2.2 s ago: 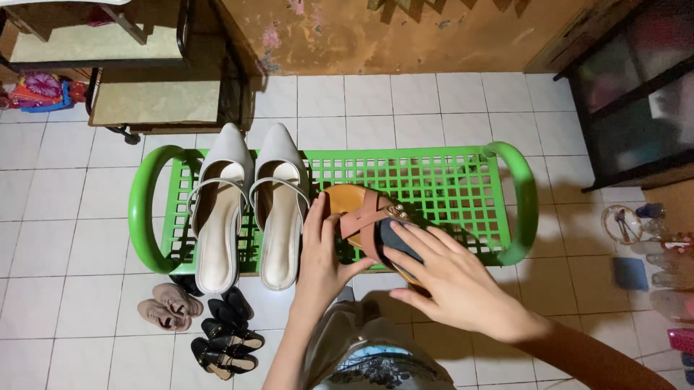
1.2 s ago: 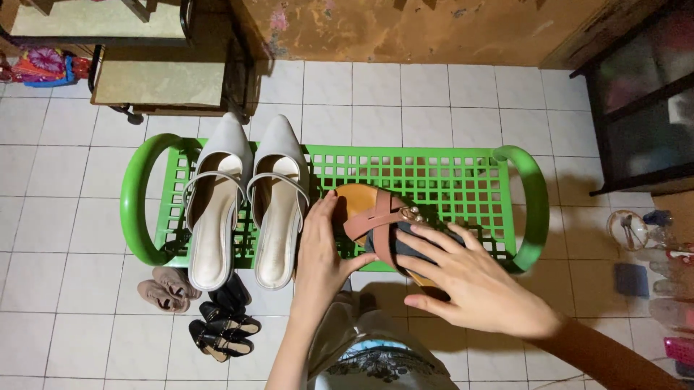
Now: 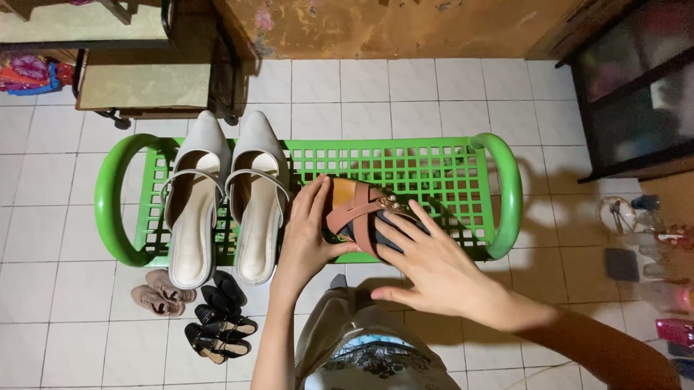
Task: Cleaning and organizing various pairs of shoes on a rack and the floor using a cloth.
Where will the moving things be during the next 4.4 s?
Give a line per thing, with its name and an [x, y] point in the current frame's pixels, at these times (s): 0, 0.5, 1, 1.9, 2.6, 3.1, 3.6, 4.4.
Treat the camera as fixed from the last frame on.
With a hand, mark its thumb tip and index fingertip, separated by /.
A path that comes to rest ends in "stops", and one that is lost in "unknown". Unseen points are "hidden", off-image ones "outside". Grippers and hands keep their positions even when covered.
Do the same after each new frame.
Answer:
dark gray and yellow cloth: [385, 230] [381, 228] [392, 230] [402, 234] [420, 256] [420, 259] [427, 254] [450, 263]
right hand: [373, 298]/[380, 247] [362, 289]/[373, 240] [377, 291]/[387, 241] [397, 290]/[392, 249] [422, 320]/[409, 274] [422, 307]/[408, 270] [424, 309]/[414, 268] [451, 317]/[444, 280]

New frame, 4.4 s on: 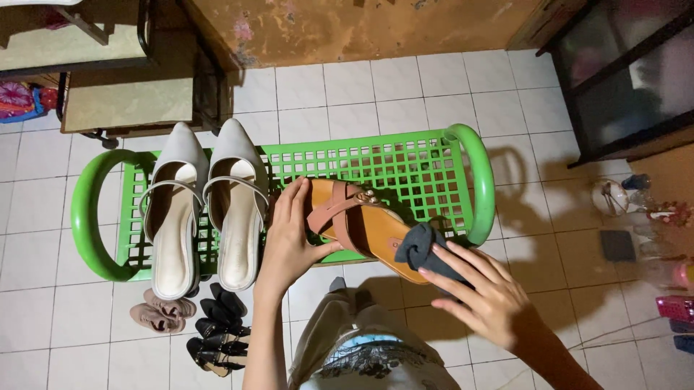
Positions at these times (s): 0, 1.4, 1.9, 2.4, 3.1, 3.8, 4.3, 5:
tan sandal with pink cross straps: [367, 222] [360, 222] [358, 220] [354, 219] [353, 219] [353, 217] [357, 221] [370, 223]
dark gray and yellow cloth: [432, 253] [393, 243] [378, 233] [371, 230] [373, 228] [372, 225] [388, 238] [457, 266]
right hand: [436, 306]/[426, 271] [397, 303]/[379, 254] [380, 288]/[371, 243] [362, 300]/[363, 243] [354, 290]/[362, 233] [354, 278]/[363, 234] [393, 294]/[388, 254] [477, 289]/[466, 272]

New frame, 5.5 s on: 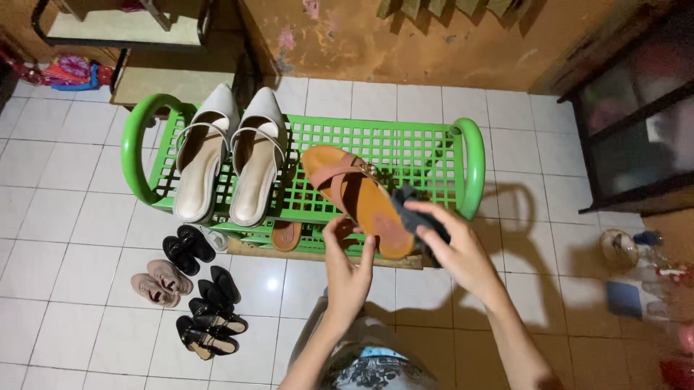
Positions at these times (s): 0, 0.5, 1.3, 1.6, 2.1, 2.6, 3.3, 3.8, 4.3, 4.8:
tan sandal with pink cross straps: [360, 198] [353, 191] [314, 203] [306, 212] [307, 211] [311, 208] [303, 211] [306, 210] stops
dark gray and yellow cloth: [421, 220] [404, 245] [393, 171] [343, 160] [355, 174] [361, 148] [331, 175] [337, 191] [385, 213] [361, 220]
left hand: [372, 236]/[348, 216] [352, 238]/[344, 211] [300, 259]/[292, 221] [290, 264]/[286, 225] stops
right hand: [421, 230]/[408, 207] [412, 250]/[396, 229] [396, 181]/[404, 147] [349, 185]/[339, 161] [358, 195]/[351, 184] [362, 151]/[365, 139] [342, 187]/[324, 174] [354, 215]/[330, 193] [393, 232]/[377, 206] [366, 240]/[357, 216]

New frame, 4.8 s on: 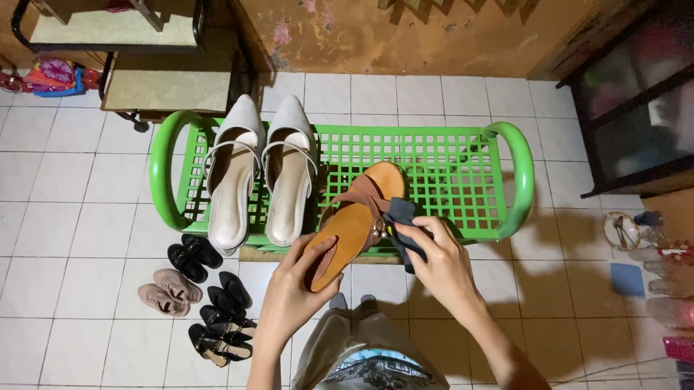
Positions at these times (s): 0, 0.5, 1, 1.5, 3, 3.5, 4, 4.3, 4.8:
tan sandal with pink cross straps: [355, 223] [356, 220] [380, 206] [426, 180] [437, 173] stops
dark gray and yellow cloth: [404, 230] [408, 245] [419, 250] [458, 232] [461, 257] [366, 288] [330, 291] [338, 280] [345, 275]
left hand: [336, 279]/[333, 238] [348, 298]/[340, 233] [385, 278]/[366, 219] [435, 255]/[414, 200] [395, 281]/[383, 240] [337, 295]/[339, 268] [317, 290]/[322, 278] [315, 279]/[319, 289] [325, 266]/[326, 258]
right hand: [410, 250]/[401, 227] [406, 250]/[405, 232] [417, 245]/[421, 226] [454, 230]/[460, 208] [468, 260]/[468, 243] [375, 291]/[377, 269] [344, 299]/[348, 272] [358, 280]/[354, 279] [364, 266]/[375, 248]

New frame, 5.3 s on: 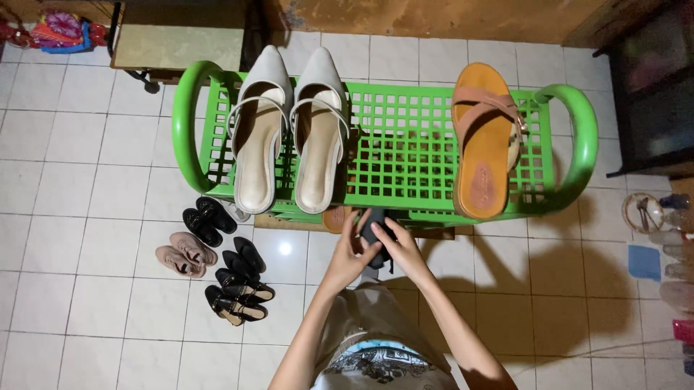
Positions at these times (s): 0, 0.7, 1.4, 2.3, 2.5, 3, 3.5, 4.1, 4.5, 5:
dark gray and yellow cloth: [375, 233] [380, 227] [383, 222] [364, 263] [356, 250] [344, 235] [392, 216] [401, 187] [406, 180] [408, 183]
tan sandal with pink cross straps: [336, 218] hidden hidden [294, 279] [294, 291] [315, 282] [355, 264] [371, 229] [364, 228] [362, 227]
left hand: [378, 244]/[358, 210] [352, 213]/[343, 206] [340, 225]/[325, 208] [304, 316]/[286, 294] [303, 327]/[287, 301] [321, 316]/[300, 294] [352, 305]/[334, 278] [361, 275]/[345, 244] [359, 270]/[344, 242] [355, 271]/[341, 241]
right hand: [376, 228]/[370, 223] [404, 188]/[395, 180] [377, 201]/[380, 196] [355, 257]/[361, 246] [367, 261]/[356, 250] [377, 256]/[336, 243] [415, 241]/[383, 226] [420, 217]/[389, 201] [427, 207]/[389, 185] [434, 209]/[396, 190]

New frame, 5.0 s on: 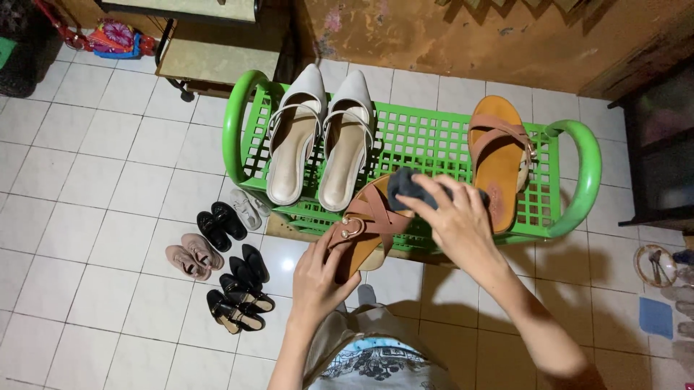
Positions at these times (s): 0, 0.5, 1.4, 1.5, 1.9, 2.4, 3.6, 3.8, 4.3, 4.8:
dark gray and yellow cloth: [415, 192] [411, 192] [418, 197] [421, 193] [423, 196] [421, 191] [389, 208] [380, 196] [377, 203] [389, 210]
right hand: [438, 219]/[403, 196] [427, 215]/[398, 196] [436, 225]/[407, 208] [442, 216]/[412, 201] [442, 225]/[413, 204] [439, 220]/[408, 195] [410, 233]/[381, 215] [401, 228]/[371, 199] [402, 228]/[369, 212] [412, 236]/[380, 216]

